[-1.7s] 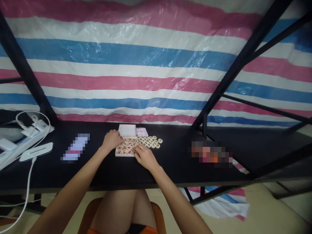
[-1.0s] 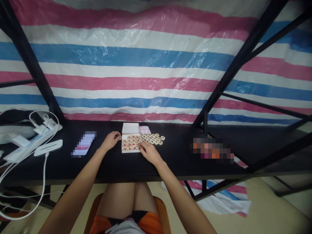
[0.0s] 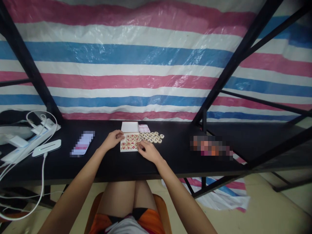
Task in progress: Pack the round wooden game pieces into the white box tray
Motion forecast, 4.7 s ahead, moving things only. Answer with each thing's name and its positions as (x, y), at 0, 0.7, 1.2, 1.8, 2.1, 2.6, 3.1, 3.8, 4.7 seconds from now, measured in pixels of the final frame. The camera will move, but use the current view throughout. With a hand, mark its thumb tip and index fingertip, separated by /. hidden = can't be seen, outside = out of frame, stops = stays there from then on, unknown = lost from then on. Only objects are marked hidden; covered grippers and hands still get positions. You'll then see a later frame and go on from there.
round wooden piece, red character: hidden hidden hidden (123, 145) (122, 143) (117, 141) stops
left hand: (123, 137)/(123, 135) (120, 138)/(116, 141) (122, 137)/(119, 140) (127, 145)/(126, 143) (126, 143)/(125, 142) (119, 139)/(117, 140) (118, 145)/(114, 145) stops
right hand: (139, 147)/(137, 147) (140, 147)/(137, 148) (129, 145)/(127, 146) (139, 142)/(137, 142) stops

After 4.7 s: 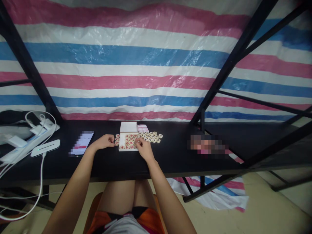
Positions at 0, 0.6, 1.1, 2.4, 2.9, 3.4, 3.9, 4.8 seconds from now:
left hand: (117, 146)/(111, 143) (118, 139)/(113, 142) (119, 136)/(116, 138) (119, 138)/(118, 139) (119, 138)/(117, 140) (119, 138)/(117, 140) (119, 139)/(118, 140) (128, 146)/(128, 146)
right hand: (137, 142)/(135, 143) (135, 157)/(131, 155) (130, 178)/(130, 182) (128, 179)/(131, 187) (129, 180)/(131, 187) (121, 193)/(120, 196) (135, 141)/(133, 143) (131, 147)/(133, 148)

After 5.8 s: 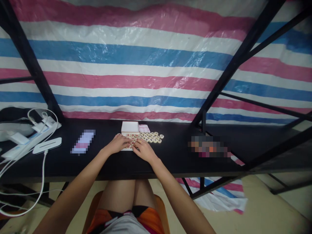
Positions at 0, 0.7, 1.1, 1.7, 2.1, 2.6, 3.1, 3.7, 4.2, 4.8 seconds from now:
round wooden piece, red character: (128, 141) (113, 133) stops
round wooden piece, red character: hidden hidden hidden hidden (125, 143) (125, 143) (117, 135) (113, 140) stops
left hand: (130, 144)/(133, 142) (116, 133)/(115, 132) (115, 136)/(114, 136) (116, 135)/(116, 134) (127, 144)/(125, 146) (126, 146)/(125, 147) (120, 135)/(119, 135) (115, 135)/(112, 135) (115, 140)/(114, 136) (115, 140)/(115, 135)

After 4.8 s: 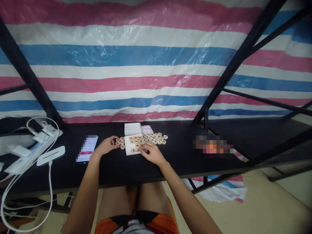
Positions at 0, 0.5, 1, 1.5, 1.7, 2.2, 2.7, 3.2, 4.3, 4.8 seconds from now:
round wooden piece, red character: hidden (132, 148) (133, 149) (129, 143) (118, 144) (116, 149) stops
left hand: (119, 146)/(118, 140) (134, 149)/(134, 149) (136, 153)/(135, 150) (132, 144)/(131, 144) (121, 142)/(120, 142) (118, 145)/(115, 146) (113, 146)/(118, 140) (111, 146)/(118, 140) (128, 144)/(131, 143) (134, 144)/(134, 143)

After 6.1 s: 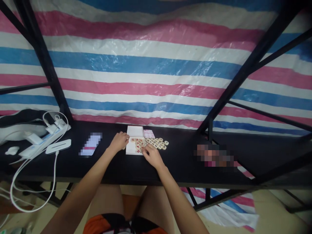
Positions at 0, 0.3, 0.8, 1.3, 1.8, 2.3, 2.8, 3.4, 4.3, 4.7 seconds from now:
round wooden piece, red character: (133, 140) (133, 140) (118, 138) (115, 142) stops
round wooden piece, red character: hidden hidden hidden hidden (137, 146) (138, 146) (111, 148) stops
left hand: (128, 140)/(129, 140) (135, 141)/(133, 140) (121, 139)/(120, 139) (116, 144)/(116, 144) (140, 146)/(137, 146) (139, 147)/(138, 146) (112, 149)/(112, 150) (114, 151)/(116, 148) (130, 157)/(134, 153) (130, 158)/(134, 153)
right hand: (144, 149)/(144, 153) (144, 149)/(144, 154) (144, 150)/(145, 154) (144, 149)/(144, 154) (145, 149)/(145, 154) (144, 151)/(144, 154) (143, 150)/(143, 153) (137, 157)/(135, 150) (140, 155)/(136, 152) (140, 154)/(135, 152)

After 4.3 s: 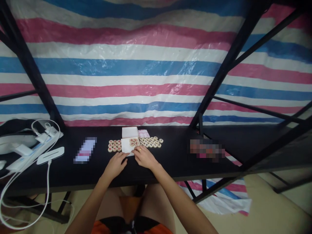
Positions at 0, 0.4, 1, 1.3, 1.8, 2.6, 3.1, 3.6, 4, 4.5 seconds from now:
smartphone with lit screen: (85, 150) (85, 150) (85, 150) (85, 150) (85, 150) (85, 150) (81, 149) stops
round wooden piece, red character: hidden hidden (129, 156) (129, 156) (120, 149) (105, 143) stops
left hand: (126, 159)/(130, 155) (125, 160)/(129, 154) (125, 159)/(128, 155) (128, 159)/(129, 157) (119, 150)/(119, 149) (104, 145)/(104, 143) (97, 150)/(96, 147) (100, 147)/(99, 144) (122, 148)/(124, 147) (133, 145)/(134, 144)

